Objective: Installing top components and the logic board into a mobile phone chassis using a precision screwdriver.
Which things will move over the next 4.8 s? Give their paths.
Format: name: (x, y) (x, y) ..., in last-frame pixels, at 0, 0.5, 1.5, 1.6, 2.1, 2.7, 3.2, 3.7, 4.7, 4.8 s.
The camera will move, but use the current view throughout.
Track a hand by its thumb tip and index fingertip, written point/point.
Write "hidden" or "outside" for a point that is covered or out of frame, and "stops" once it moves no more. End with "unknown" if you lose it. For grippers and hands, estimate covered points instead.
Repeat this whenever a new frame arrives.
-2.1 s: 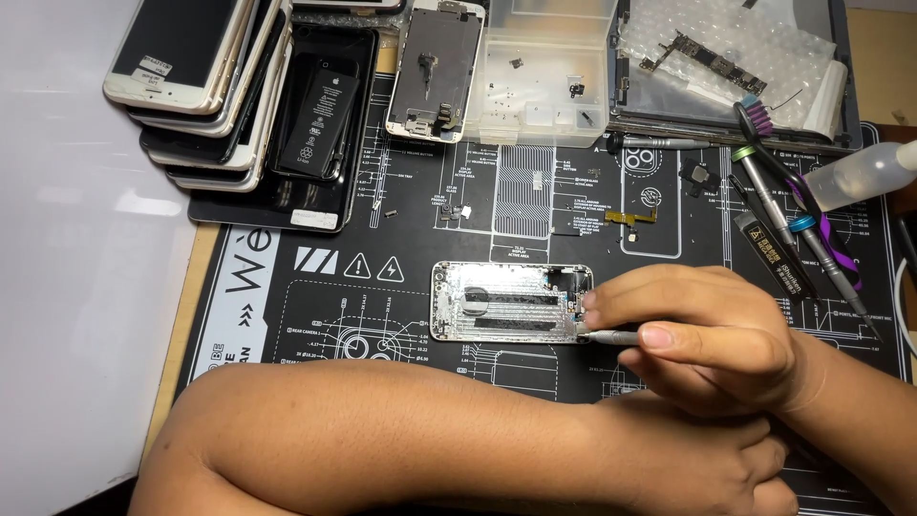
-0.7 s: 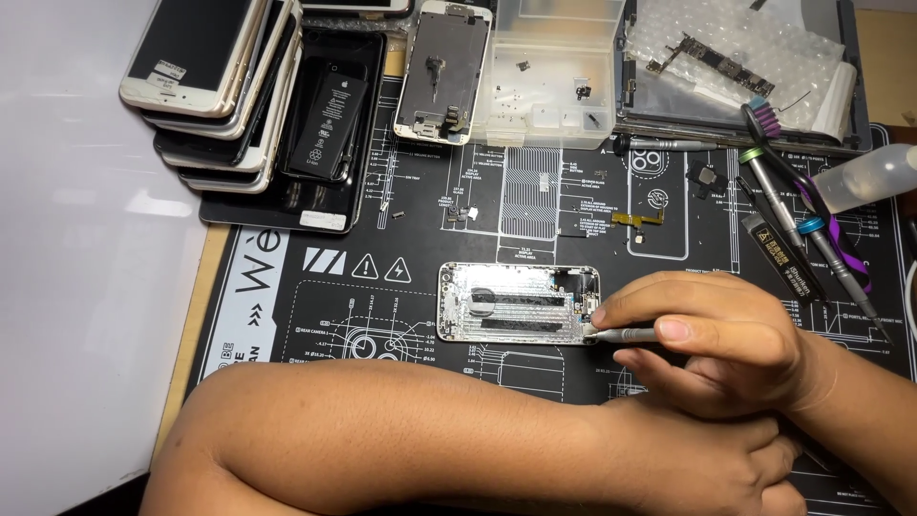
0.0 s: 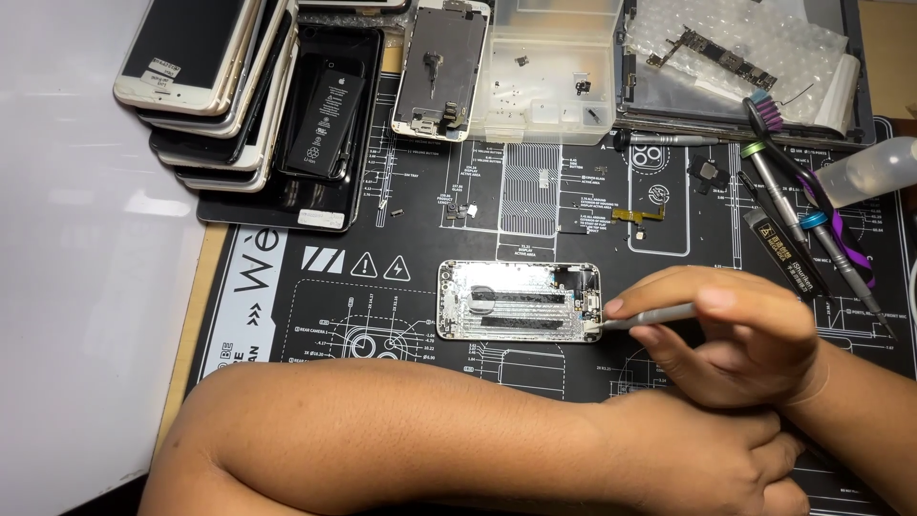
silver precision screwdriver with red cap: (659, 315) (701, 269) (805, 163) (807, 162) (842, 143) (774, 166) (749, 171) (765, 164) (774, 203) (747, 220)
small black phone speaker module: (708, 172) (708, 172) (708, 172) (708, 172) (708, 172) (708, 172) (711, 172) (720, 177) (686, 233) (682, 241)
left hand: (757, 491)/(771, 488) (768, 509)/(788, 490) (734, 410)/(734, 378) (730, 398)/(733, 365) (724, 395)/(732, 367) (728, 399)/(732, 368) (728, 406)/(730, 369) (732, 406)/(732, 374) (703, 267)/(687, 193) (692, 278)/(673, 211)
right hand: (643, 332)/(714, 296) (676, 279)/(775, 249) (793, 163)/(889, 91) (793, 163)/(890, 91) (823, 147)/outside (737, 172)/(729, 172) (723, 191)/(726, 189) (732, 198)/(746, 174) (709, 233)/(707, 222) (689, 253)/(691, 252)

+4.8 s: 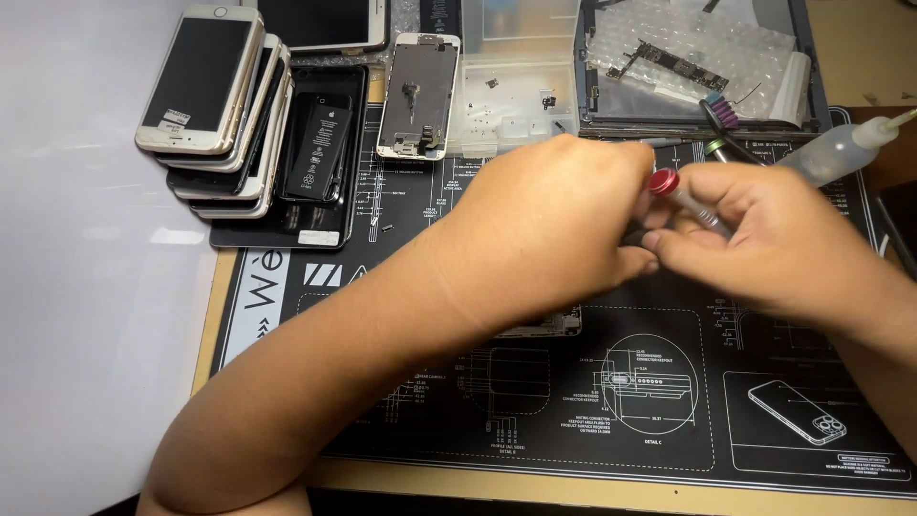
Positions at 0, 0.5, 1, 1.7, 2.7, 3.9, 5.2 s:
silver precision screwdriver with red cap: (698, 209) (627, 284) (592, 321) (594, 344) (595, 350) (603, 340) (698, 355)
small black phone speaker module: (635, 232) (527, 240) (552, 286) (551, 279) (560, 278) (562, 276) hidden
left hand: (646, 265)/(625, 206) (498, 220)/(485, 230) (533, 283)/(524, 286) (515, 267)/(534, 269) (546, 289)/(540, 267) (551, 283)/(542, 267) (537, 253)/(531, 259)
right hand: (651, 244)/(652, 243) (599, 293)/(585, 283) (582, 323)/(559, 296) (579, 345)/(556, 309) (579, 344)/(557, 311) (591, 338)/(576, 297) (663, 341)/(640, 308)

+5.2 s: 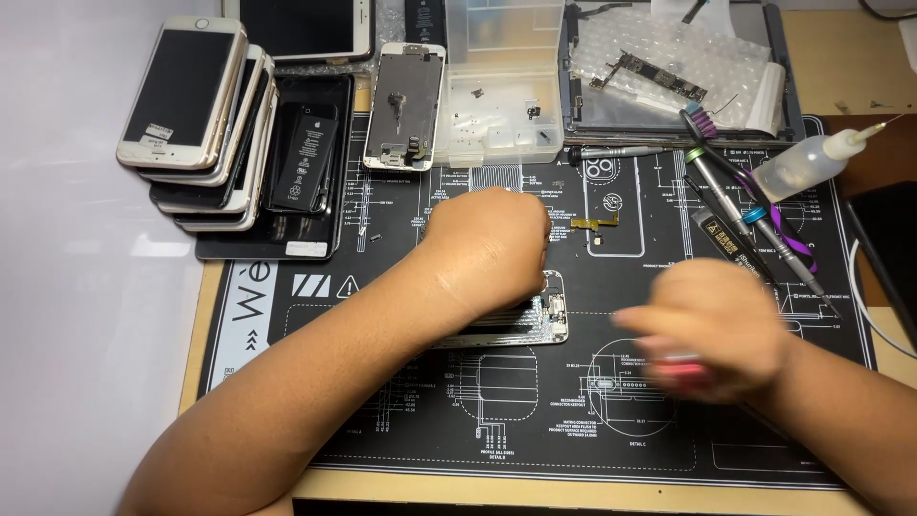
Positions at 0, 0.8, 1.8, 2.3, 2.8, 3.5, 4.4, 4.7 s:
silver precision screwdriver with red cap: (679, 364) (757, 143) (716, 179) (710, 183) (735, 169) (726, 177) (714, 181) (705, 185)
right hand: (646, 351)/(624, 318) (716, 150)/(842, 83) (701, 166)/(750, 115) (699, 168)/(746, 120) (726, 153)/(781, 105) (723, 160)/(776, 114) (711, 159)/(768, 112) (695, 169)/(753, 117)

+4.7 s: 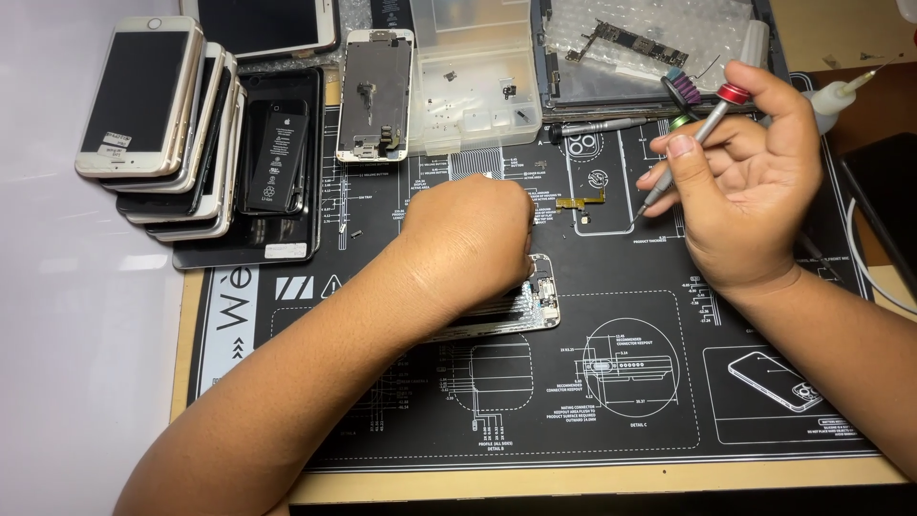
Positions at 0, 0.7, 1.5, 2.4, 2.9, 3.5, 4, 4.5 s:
silver precision screwdriver with red cap: (688, 151) (657, 161) (659, 159) (658, 186) (593, 262) (578, 268) (567, 290) (569, 283)
right hand: (677, 135)/(733, 74) (641, 150)/(689, 82) (652, 140)/(698, 80) (658, 181)/(717, 128) (576, 279)/(620, 233) (560, 286)/(589, 247) (545, 304)/(557, 288) (560, 300)/(578, 273)

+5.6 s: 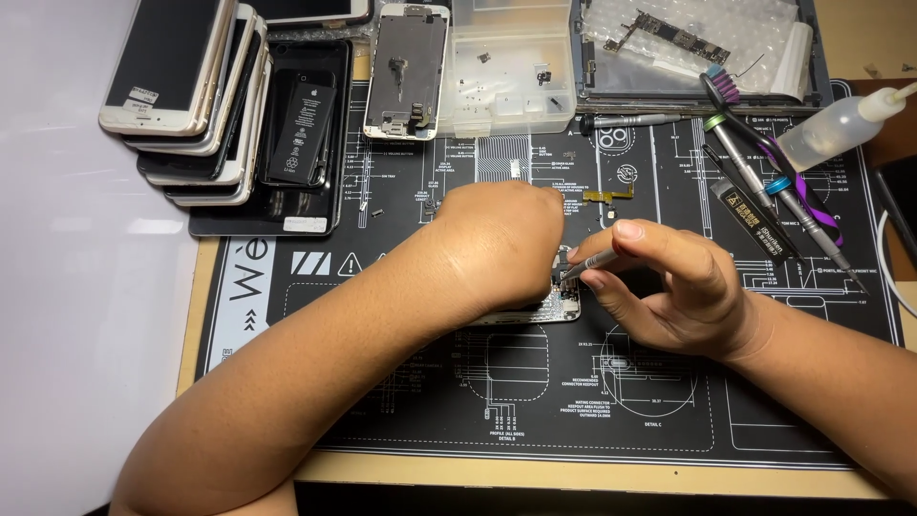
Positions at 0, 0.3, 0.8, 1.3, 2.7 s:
left hand: (532, 262)/(524, 239) (533, 268)/(533, 242) (540, 270)/(532, 278) (535, 264)/(528, 273) (550, 250)/(538, 239)
right hand: (589, 274)/(619, 230) (585, 281)/(618, 231) (585, 278)/(617, 238) (599, 275)/(630, 218) (585, 278)/(610, 246)

